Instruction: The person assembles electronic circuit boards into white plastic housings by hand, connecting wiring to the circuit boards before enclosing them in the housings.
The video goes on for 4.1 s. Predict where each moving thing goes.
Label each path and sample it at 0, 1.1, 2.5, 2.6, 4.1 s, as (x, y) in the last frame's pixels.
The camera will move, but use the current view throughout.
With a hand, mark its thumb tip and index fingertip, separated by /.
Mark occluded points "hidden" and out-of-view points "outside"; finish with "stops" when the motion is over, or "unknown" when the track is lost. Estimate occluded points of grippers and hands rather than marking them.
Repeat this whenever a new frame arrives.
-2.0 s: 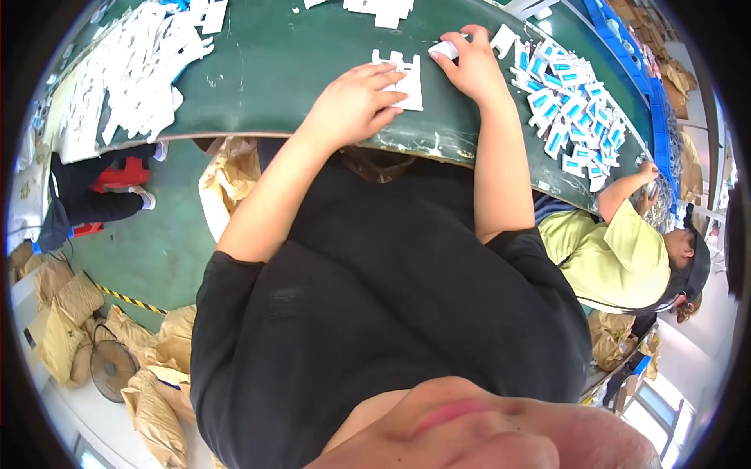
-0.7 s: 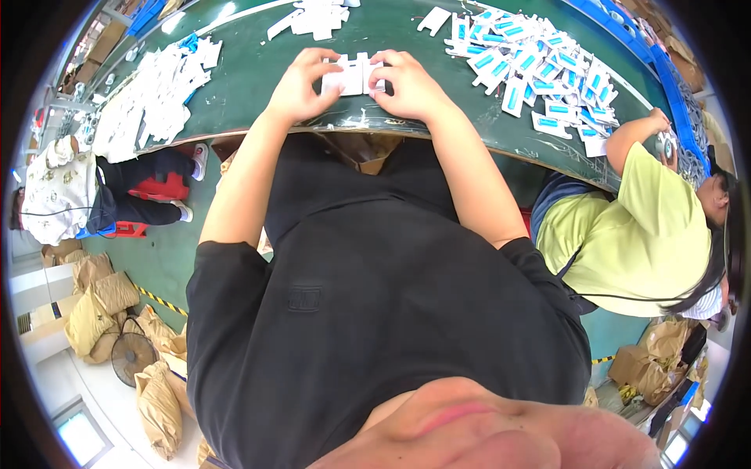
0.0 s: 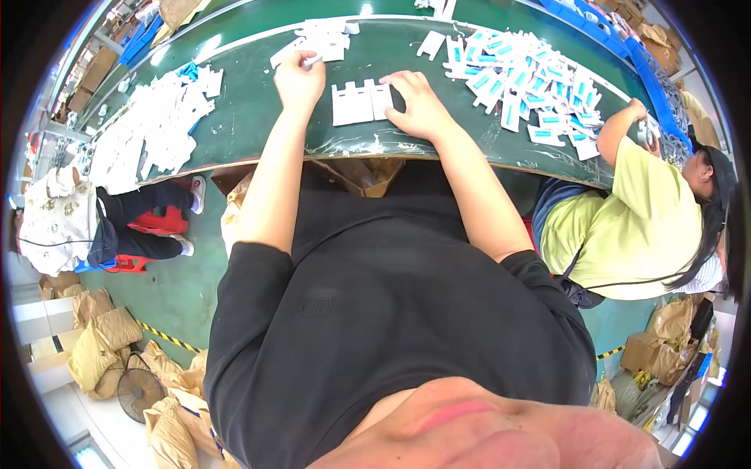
white plastic housing: (383, 101) (418, 113) stops
white plastic housing: (311, 61) (356, 111) stops
white plastic housing: hidden (332, 60) (327, 107) (330, 104) (337, 112)
left hand: (317, 64)/(311, 57) (318, 66)/(325, 49) (336, 121)/(334, 102) (339, 121)/(340, 106) (311, 73)/(303, 56)
right hand: (389, 108)/(384, 83) (386, 101)/(387, 84) (397, 105)/(403, 88) (398, 104)/(405, 88) (429, 120)/(433, 102)

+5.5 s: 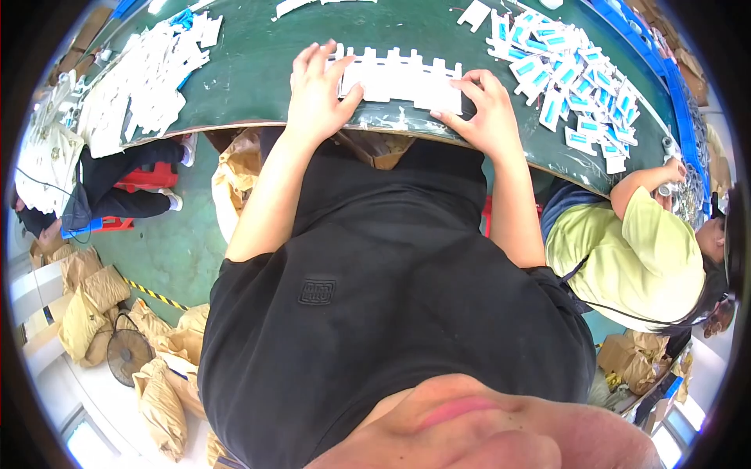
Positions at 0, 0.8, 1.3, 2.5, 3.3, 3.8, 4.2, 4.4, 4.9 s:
white plastic housing: hidden hidden (302, 9) (315, 76) stops
white plastic housing: hidden hidden hidden hidden (279, 81) (293, 82) stops
white plastic housing: hidden hidden hidden hidden hidden hidden outside outside (266, 69)
left hand: (357, 82)/(350, 55) outside (297, 15)/(294, 8) (286, 39)/(280, 41) (268, 75)/(264, 76) (297, 56)/(279, 58) outside outside (249, 80)/(257, 70)
right hand: (441, 110)/(456, 81) (458, 96)/(465, 72) (461, 99)/(466, 79) (462, 97)/(470, 70) (465, 96)/(468, 70) (471, 92)/(475, 85) (468, 95)/(470, 90) stops

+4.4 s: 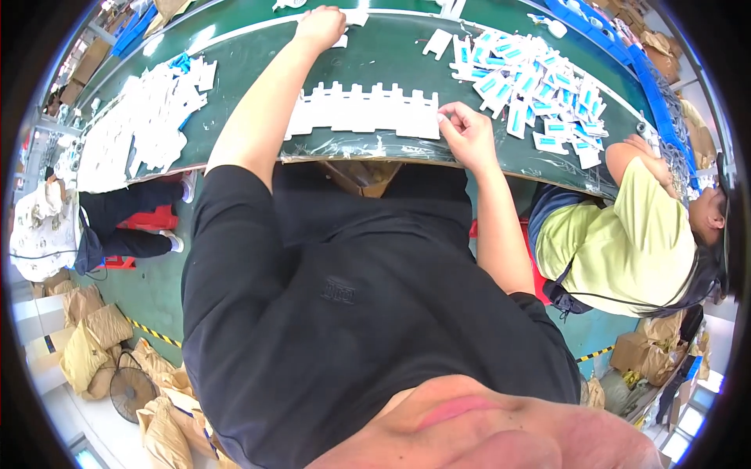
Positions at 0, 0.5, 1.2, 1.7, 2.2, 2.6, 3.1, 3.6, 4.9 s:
white plastic housing: (351, 18) (260, 107) (269, 121) stops
white plastic housing: hidden hidden (330, 39) (334, 41) (306, 46) (320, 46) (244, 89) (255, 121) (254, 120)
left hand: (344, 23)/(340, 18) (246, 117)/(252, 109) (317, 29)/(322, 15) (329, 45)/(334, 29) (297, 36)/(303, 33) (316, 52)/(324, 41) (227, 106)/(240, 97) (256, 133)/(250, 125) (247, 126)/(247, 122)
right hand: (441, 120)/(443, 114) (440, 121)/(440, 110) (444, 117)/(449, 120) (441, 120)/(444, 118) (435, 119)/(439, 117) (438, 120)/(442, 118) (440, 122)/(443, 120) (449, 117)/(452, 115) (403, 11)/(394, 11)

